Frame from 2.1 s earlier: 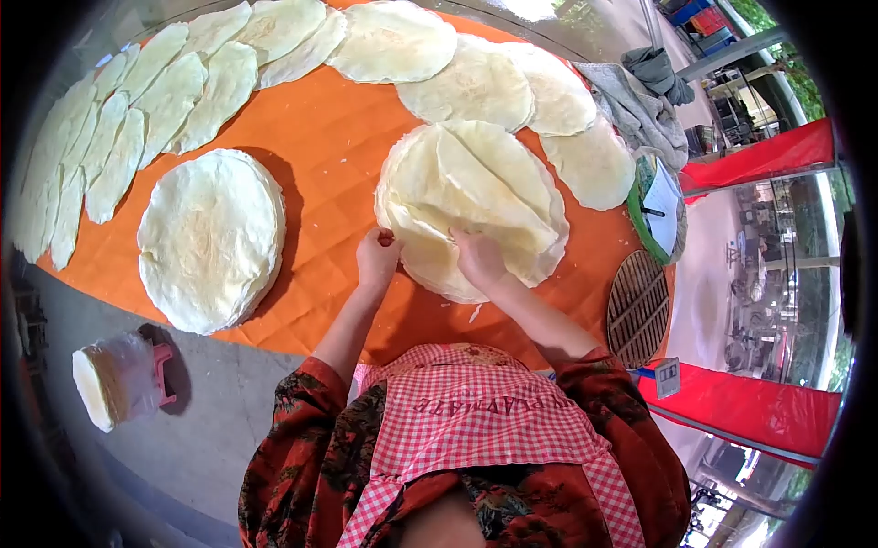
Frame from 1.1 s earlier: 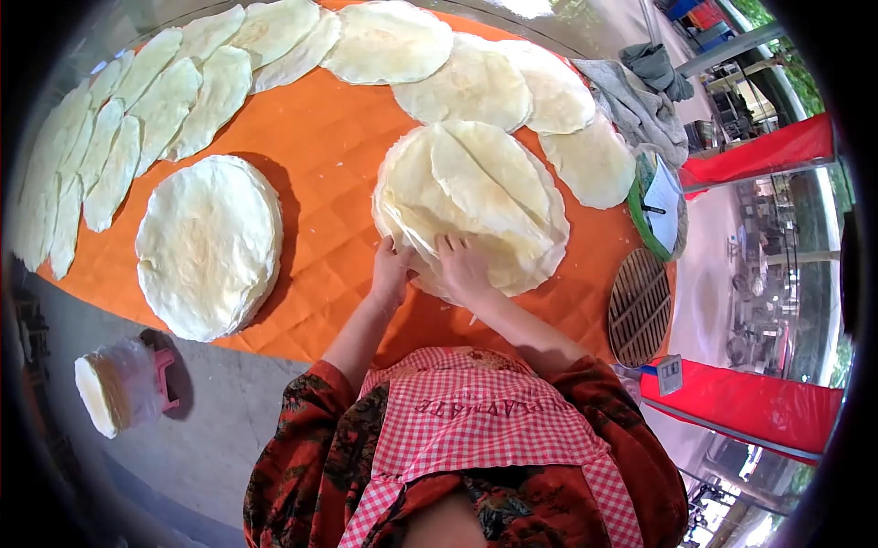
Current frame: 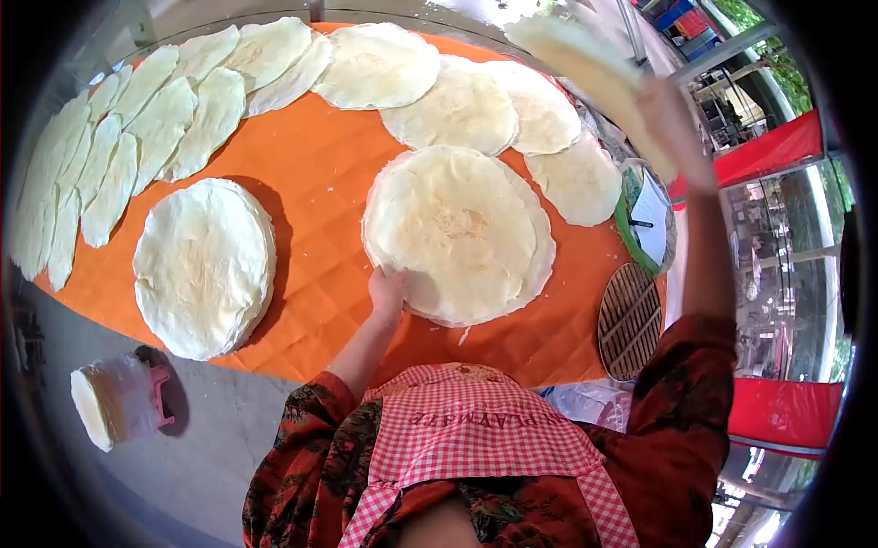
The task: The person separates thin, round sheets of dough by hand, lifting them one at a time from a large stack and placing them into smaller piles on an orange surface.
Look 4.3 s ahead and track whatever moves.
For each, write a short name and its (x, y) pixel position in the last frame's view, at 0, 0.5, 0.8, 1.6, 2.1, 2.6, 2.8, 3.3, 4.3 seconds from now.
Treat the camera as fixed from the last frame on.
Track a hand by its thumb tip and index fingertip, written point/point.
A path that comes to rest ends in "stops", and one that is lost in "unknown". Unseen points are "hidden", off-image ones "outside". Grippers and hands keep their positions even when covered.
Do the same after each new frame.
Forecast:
batch of round dough sheets: (597, 85) (458, 228) (454, 230) (483, 204) (472, 225) (466, 220) (506, 173) (453, 221) (452, 225)
left hand: (404, 268)/(398, 262) (403, 269)/(404, 260) (408, 271)/(413, 261) (412, 281)/(397, 270) (437, 285)/(439, 280) (428, 271)/(422, 266) (376, 269)/(366, 268) (390, 269)/(393, 264) (400, 267)/(400, 254)
right hand: (637, 94)/(638, 90) (436, 278)/(437, 264) (420, 301)/(425, 271) (483, 259)/(481, 259) (480, 289)/(478, 283) (490, 275)/(491, 269) (553, 180)/(555, 175) (441, 272)/(438, 270) (418, 286)/(425, 256)

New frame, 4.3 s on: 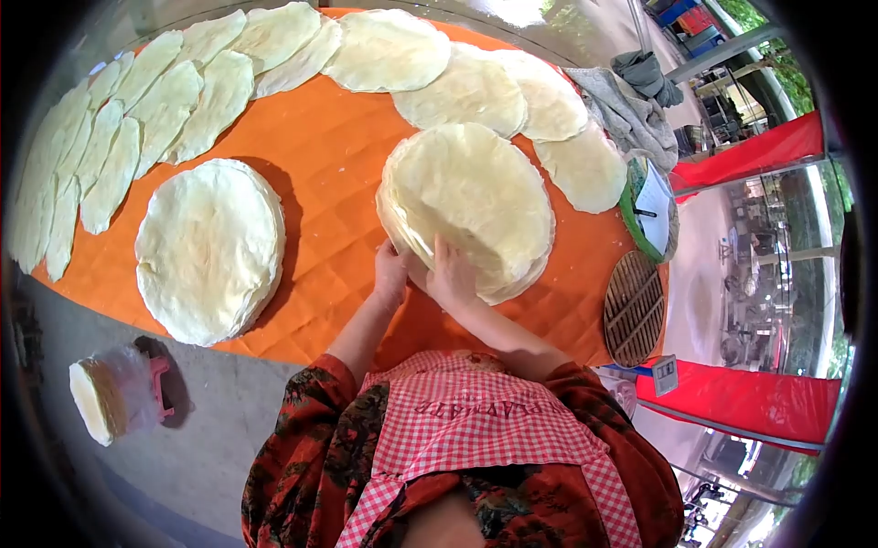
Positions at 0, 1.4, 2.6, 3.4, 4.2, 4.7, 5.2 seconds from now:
batch of round dough sheets: (466, 205) (465, 210) (432, 226) (448, 227) (192, 256) (193, 253) (205, 246)
left hand: (414, 247)/(414, 235) (413, 250)/(415, 244) (380, 267)/(377, 256) (384, 247)/(391, 240) (172, 326)/(172, 316) (175, 332)/(166, 330) (190, 292)/(167, 271)
right hand: (432, 266)/(439, 236) (430, 270)/(434, 263) (513, 225)/(505, 222) (518, 245)/(521, 221) (241, 207)/(246, 194) (253, 200)/(258, 171) (229, 247)/(233, 216)

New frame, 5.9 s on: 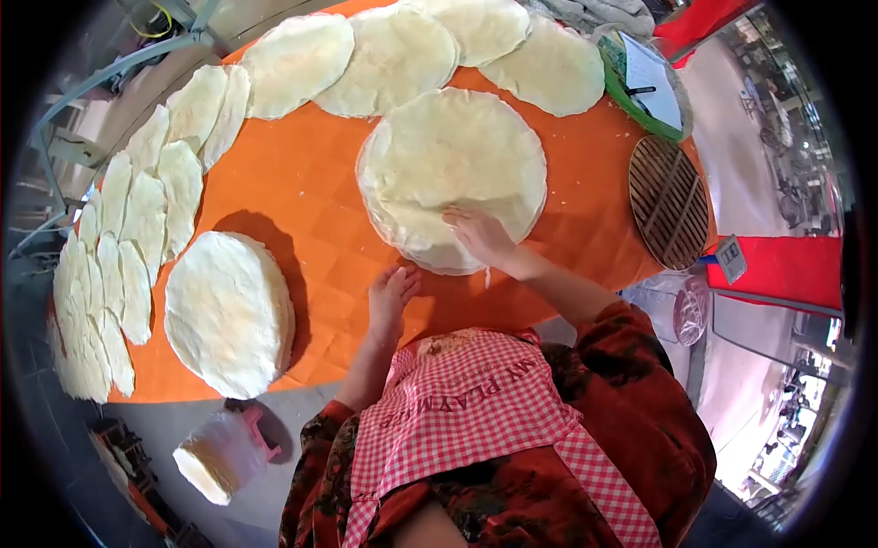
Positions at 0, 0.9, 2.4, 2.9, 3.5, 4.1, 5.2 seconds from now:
thin batch of round dough sheets: (451, 178) (460, 175) (454, 4) (456, 169) (458, 171) (517, 167) (430, 229)
left hand: (399, 268)/(402, 265) (439, 265)/(437, 251) (439, 258)/(438, 252) (447, 263)/(449, 254) (444, 264)/(449, 257) (443, 325)/(396, 259) (363, 293)/(376, 285)
right hand: (454, 231)/(448, 217) (453, 252)/(448, 234) (496, 57)/(497, 59) (462, 245)/(462, 238) (481, 267)/(468, 249) (371, 193)/(395, 194) (503, 239)/(494, 220)

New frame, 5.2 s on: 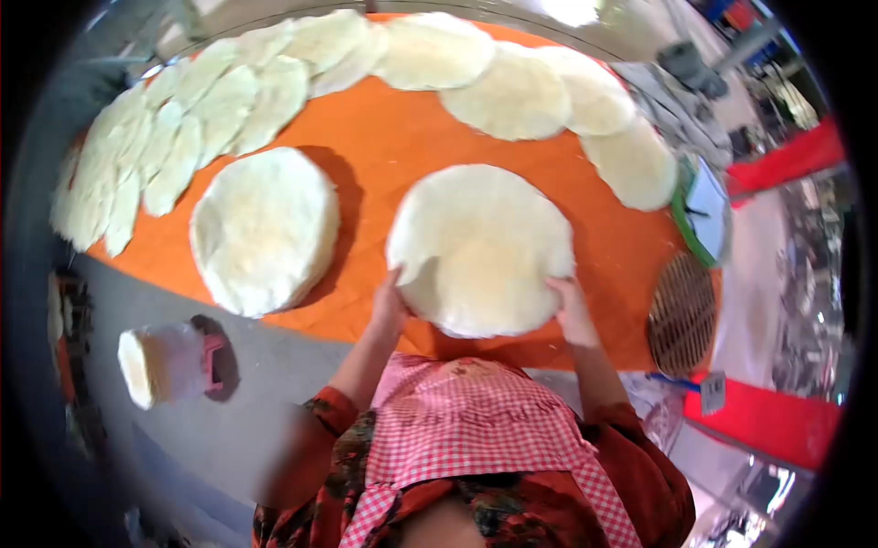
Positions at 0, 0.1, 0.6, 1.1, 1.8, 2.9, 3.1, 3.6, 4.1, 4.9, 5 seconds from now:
thin batch of round dough sheets: (480, 249) (478, 250) (289, 192) (260, 230) (269, 217) stops
round pale dough sheet: (434, 51) (434, 51) (434, 51) (434, 51) (434, 51) (431, 53) (429, 55) (501, 89) (502, 87) (617, 115) (624, 140)
round pale dough sheet: (509, 95) (509, 95) (509, 95) (509, 95) (509, 95) (509, 95) (509, 95) (529, 144) hidden hidden hidden
round pale dough sheet: (595, 92) (595, 92) (595, 92) (595, 92) (595, 92) (595, 92) (595, 92) (595, 92) (595, 92) (574, 141) hidden
left hand: (411, 271)/(421, 271) (410, 260)/(414, 263) (211, 262)/(216, 256) (231, 302)/(235, 296) (215, 239)/(195, 215) (416, 171)/(405, 148) (424, 165)/(411, 147) stops
right hand: (551, 279)/(547, 262) (551, 282)/(546, 260) (357, 152)/(360, 106) (296, 186)/(297, 174) (271, 193)/(269, 160) (476, 77)/(480, 74) (481, 62)/(488, 67) (559, 107)/(560, 108) (561, 91)/(562, 87) (662, 134)/(662, 133) (670, 166)/(669, 168)

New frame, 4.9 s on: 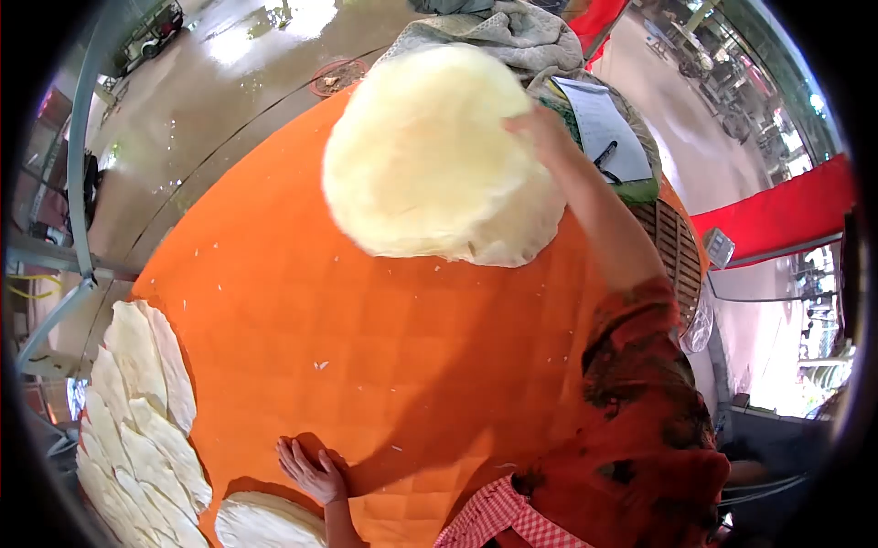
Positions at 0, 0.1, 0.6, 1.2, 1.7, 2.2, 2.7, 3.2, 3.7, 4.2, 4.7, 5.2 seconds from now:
round pale dough sheet: (428, 148) (462, 166) (472, 169) (392, 249) (300, 474) (300, 474) (300, 474) (300, 474) hidden hidden hidden hidden
round pale dough sheet: (521, 236) (521, 236) (508, 255) hidden hidden hidden hidden hidden hidden hidden hidden hidden
round pale dough sheet: (174, 453) (174, 453) (174, 453) (174, 453) (169, 446) (162, 445) (163, 449) (165, 466) (201, 442) (397, 414) (401, 391) (417, 480)
round dough sheet with browned spot: (137, 352) (137, 352) (137, 352) (137, 352) (137, 352) (129, 379) (141, 389) (230, 447) outside outside hidden hidden
thin translucent dough sheet: (174, 367) (174, 367) (174, 367) (174, 367) (174, 367) (174, 367) (199, 403) (298, 488) hidden hidden hidden hidden
left hand: (317, 451)/(292, 442) (317, 451)/(292, 442) (318, 455)/(293, 446) (306, 489)/(290, 471) (205, 482)/(188, 473) (186, 483)/(182, 478) (183, 485)/(184, 481) (189, 495)/(184, 487) outside (400, 503)/(403, 488) (413, 478)/(399, 460) (409, 542)/(404, 514)
right hand: (505, 124)/(501, 118) (542, 152)/(541, 150) (548, 161)/(546, 164) (547, 317)/(548, 328) (201, 437)/(207, 441) (140, 366)/(138, 356) (170, 371)/(175, 357) (278, 468)/(276, 450) (202, 457)/(192, 441) (463, 460)/(456, 451) (503, 379)/(504, 371) (506, 514)/(512, 506)

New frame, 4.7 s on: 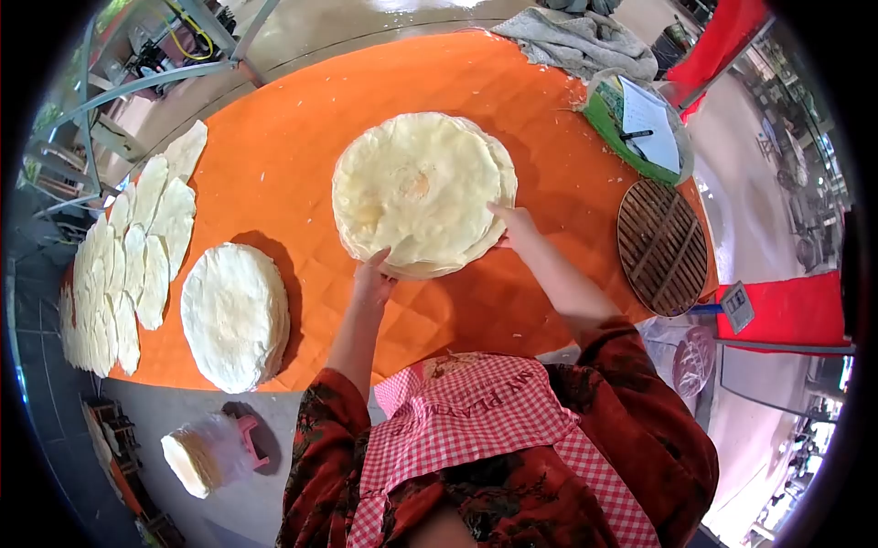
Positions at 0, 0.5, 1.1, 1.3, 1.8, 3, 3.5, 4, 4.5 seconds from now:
round pale dough sheet: (418, 190) (373, 255) (342, 264) (354, 260) (404, 159) (368, 256) (354, 6) (357, 265) (360, 266)
left hand: (387, 250)/(385, 243) (342, 312)/(356, 295) (353, 309)/(349, 290) (360, 310)/(352, 290) (369, 313)/(355, 296) (359, 320)/(352, 301) (365, 317)/(353, 298) (367, 320)/(354, 297) (361, 308)/(353, 296)
right hand: (493, 208)/(497, 211) (439, 310)/(449, 313) (372, 317)/(372, 286) (380, 310)/(380, 285) (421, 100)/(426, 97) (411, 273)/(411, 270) outside (411, 288)/(397, 277) (395, 309)/(383, 291)

